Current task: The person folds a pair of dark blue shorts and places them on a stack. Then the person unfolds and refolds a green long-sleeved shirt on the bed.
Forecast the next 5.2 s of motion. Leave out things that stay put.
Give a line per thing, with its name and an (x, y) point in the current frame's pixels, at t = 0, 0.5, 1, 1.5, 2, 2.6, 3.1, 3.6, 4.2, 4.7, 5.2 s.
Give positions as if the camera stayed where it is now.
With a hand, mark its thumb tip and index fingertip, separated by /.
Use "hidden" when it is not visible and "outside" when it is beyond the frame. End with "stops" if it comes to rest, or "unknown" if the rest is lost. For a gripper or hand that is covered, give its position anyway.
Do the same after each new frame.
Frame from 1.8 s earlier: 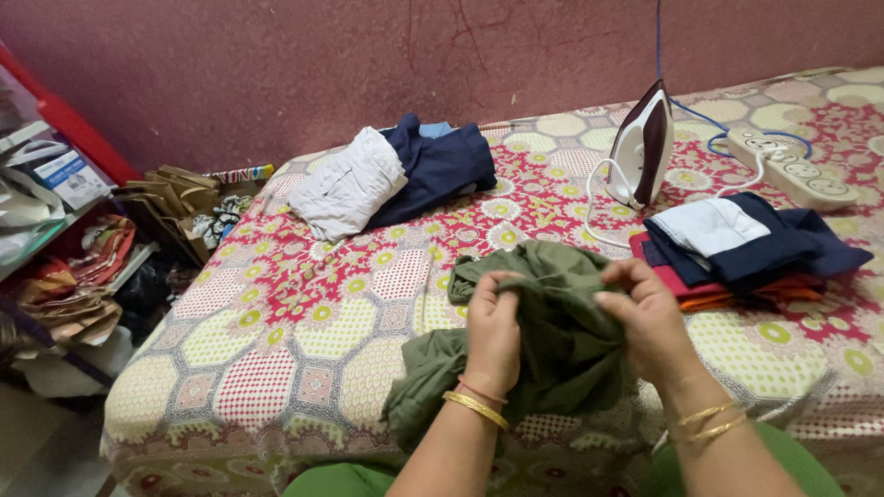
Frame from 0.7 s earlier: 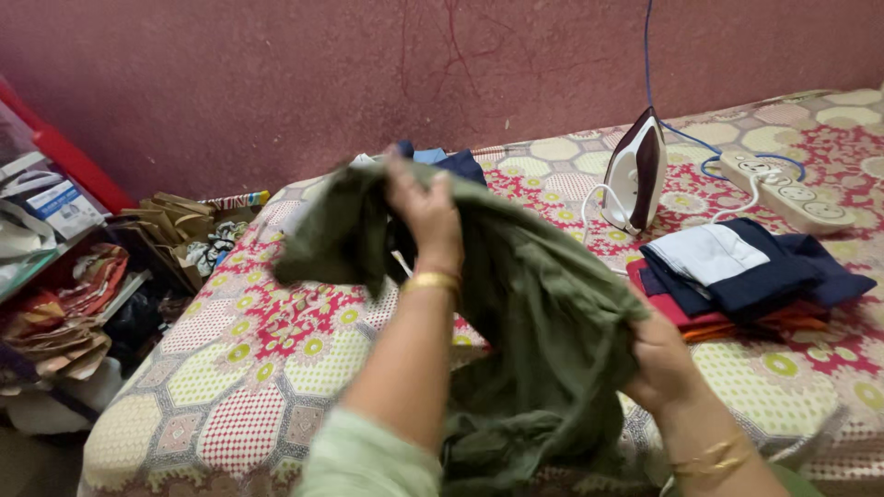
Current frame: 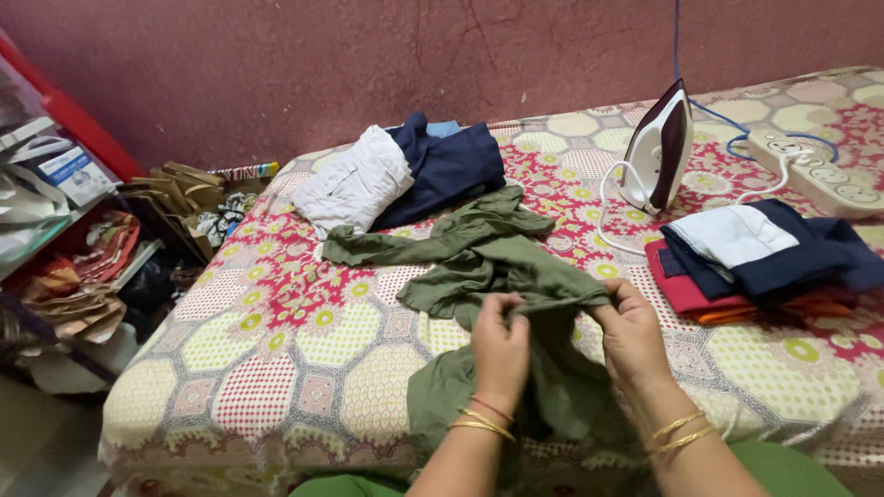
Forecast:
olive green long-sleeved shirt: (539, 315) (519, 335) (536, 353) (527, 350) (532, 354) (546, 376) (546, 381) stops
left hand: (525, 308)/(522, 302) (524, 361)/(509, 322) (524, 365)/(518, 337) (508, 337)/(502, 312) (519, 333)/(522, 314) (531, 354)/(525, 314) (539, 350)/(527, 311) (553, 351)/(538, 317) (540, 363)/(528, 319) (539, 362)/(530, 318) (533, 355)/(522, 319)
right hand: (591, 295)/(591, 286) (577, 338)/(555, 313) (561, 339)/(556, 321) (570, 319)/(564, 302) (574, 312)/(578, 303) (570, 319)/(579, 298) (573, 325)/(579, 298) (575, 318)/(581, 296) (565, 322)/(560, 297) (564, 335)/(563, 292) (562, 334)/(559, 291)

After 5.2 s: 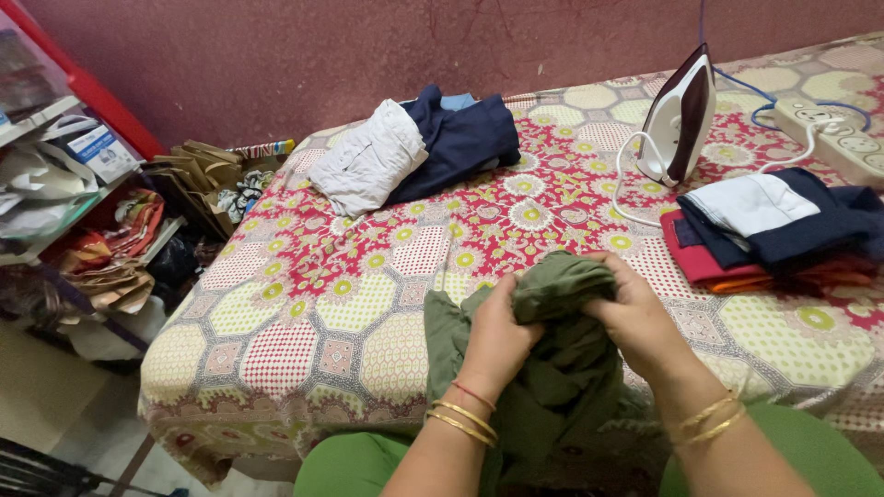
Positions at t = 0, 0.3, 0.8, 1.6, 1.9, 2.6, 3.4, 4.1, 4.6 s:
left hand: (545, 323)/(535, 288) (541, 293)/(523, 279) (535, 305)/(527, 272) (537, 316)/(528, 282) (557, 310)/(550, 273) (547, 327)/(535, 285) (542, 310)/(529, 280) (543, 325)/(538, 290) (550, 339)/(577, 321)
right hand: (575, 302)/(572, 261) (564, 315)/(570, 268) (562, 312)/(569, 270) (576, 305)/(575, 260) (581, 302)/(593, 257) (575, 310)/(570, 259) (561, 325)/(560, 260) (594, 306)/(553, 261) (571, 292)/(552, 264)

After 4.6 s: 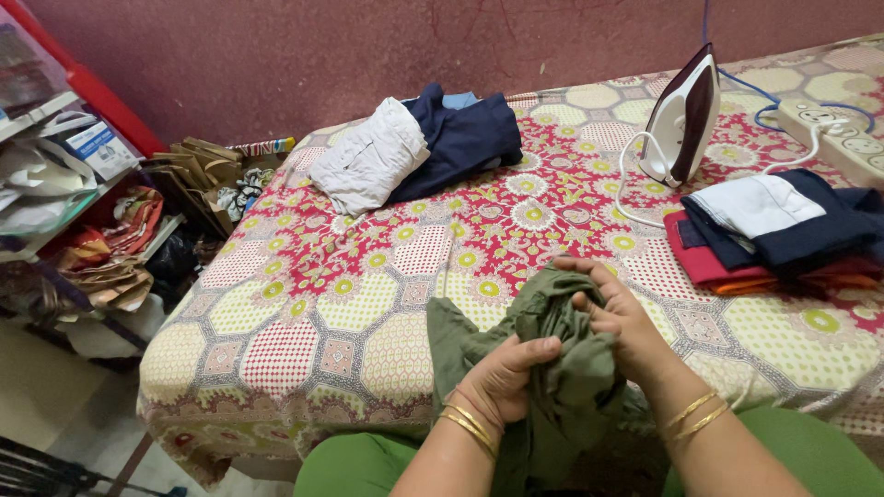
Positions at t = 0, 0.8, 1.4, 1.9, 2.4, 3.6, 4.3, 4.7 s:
olive green long-sleeved shirt: (559, 366) (526, 328) (522, 342) (526, 345) (524, 344) (541, 314) (526, 297) (527, 287)
left hand: (555, 341)/(582, 323) (541, 340)/(540, 311) (491, 318)/(499, 295) (520, 334)/(521, 307) (522, 307)/(525, 283) (455, 300)/(464, 293) (485, 314)/(489, 301) (463, 232)/(474, 215)
right hand: (576, 294)/(557, 266) (584, 291)/(575, 278) (620, 292)/(616, 284) (604, 293)/(597, 243) (565, 325)/(561, 273) (746, 241)/(721, 226) (631, 287)/(683, 219) (611, 299)/(607, 264)

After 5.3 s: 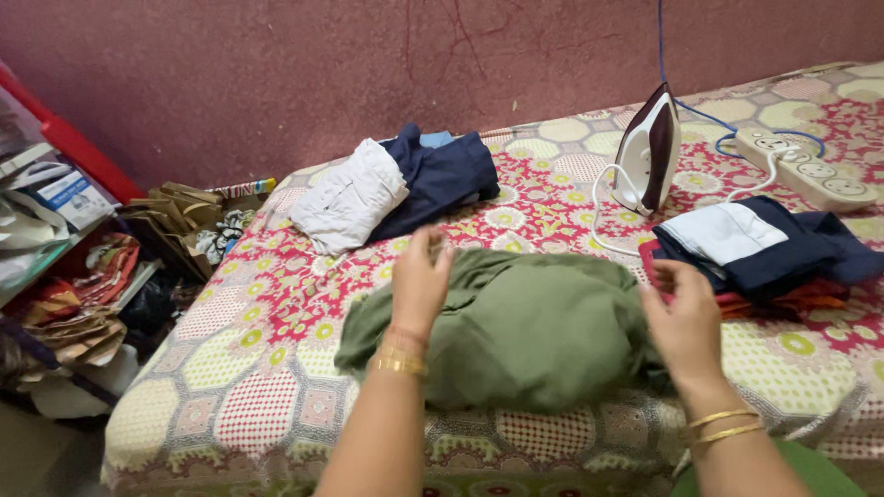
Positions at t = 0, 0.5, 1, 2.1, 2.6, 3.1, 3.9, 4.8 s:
olive green long-sleeved shirt: (518, 329) (508, 321) (506, 335) (555, 334) (591, 305) (562, 312) (569, 308) (573, 333)
left hand: (451, 246)/(439, 232) (489, 358)/(510, 381) (422, 353)/(430, 343) (491, 306)/(488, 294) (500, 317)/(505, 306) (454, 298)/(448, 296) (528, 364)/(505, 332) (485, 362)/(500, 331)
right hand: (641, 283)/(657, 261) (539, 367)/(542, 353) (542, 350)/(548, 315) (617, 284)/(602, 279) (711, 260)/(676, 242) (723, 279)/(712, 271) (557, 344)/(542, 318) (580, 352)/(567, 334)

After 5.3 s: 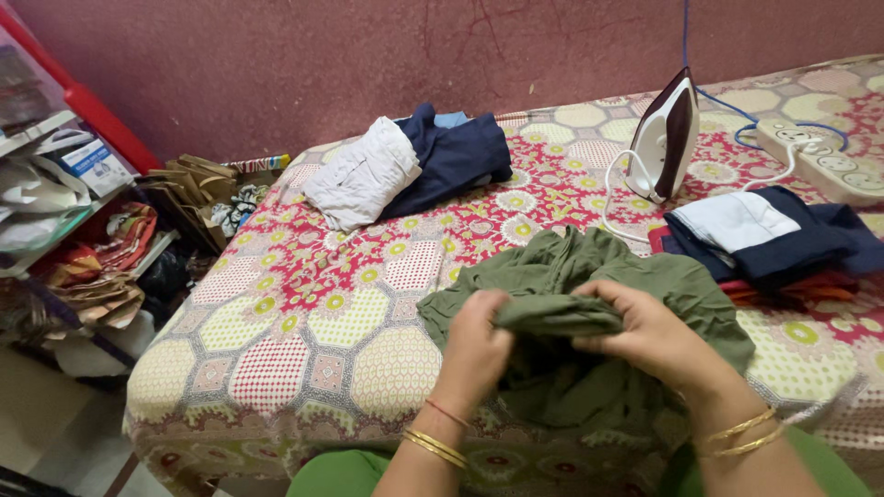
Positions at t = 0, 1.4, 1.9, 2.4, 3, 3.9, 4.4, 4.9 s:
olive green long-sleeved shirt: (580, 324) (569, 323) (560, 318) (526, 242) (495, 332) (497, 342) (504, 343) (480, 319)
left hand: (506, 327)/(513, 304) (504, 324)/(515, 291) (457, 279)/(469, 257) (392, 179)/(391, 153) (470, 259)/(479, 246) (417, 357)/(392, 333) (498, 271)/(492, 257) (352, 295)/(341, 289)
right hand: (593, 346)/(572, 311) (604, 324)/(605, 293) (610, 313)/(592, 269) (637, 161)/(660, 134) (529, 300)/(510, 300) (544, 347)/(516, 318) (535, 359)/(520, 345) (629, 288)/(620, 287)

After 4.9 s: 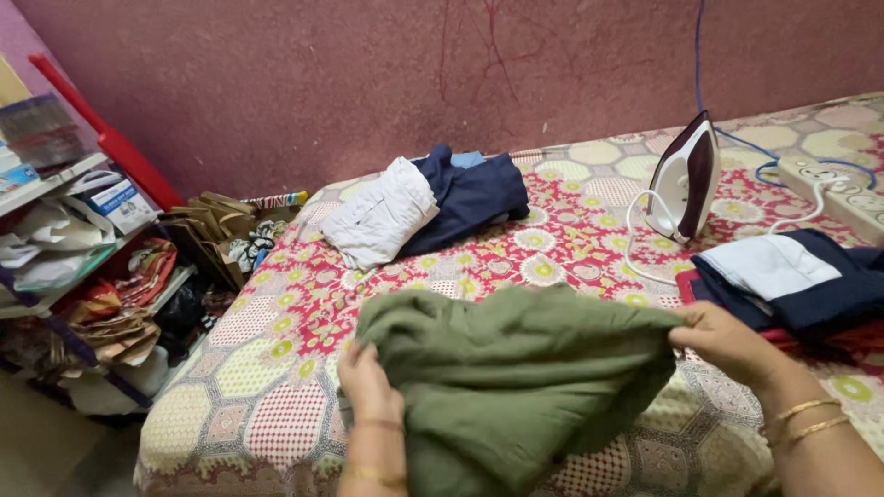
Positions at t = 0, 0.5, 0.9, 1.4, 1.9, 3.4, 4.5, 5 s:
olive green long-sleeved shirt: (504, 370) (495, 381) (489, 389) (479, 411) (431, 396) (514, 322) (501, 320) (490, 311)
left hand: (370, 343)/(359, 336) (477, 346)/(435, 327) (494, 430)/(495, 410) (468, 399)/(470, 368) (328, 368)/(283, 358) (481, 378)/(435, 344) (445, 294)/(452, 299) (408, 307)/(423, 289)
right hand: (661, 340)/(651, 338) (626, 410)/(624, 393) (578, 405)/(572, 351) (532, 445)/(532, 414) (492, 436)/(485, 409) (521, 388)/(513, 357) (462, 377)/(445, 375) (522, 246)/(509, 235)

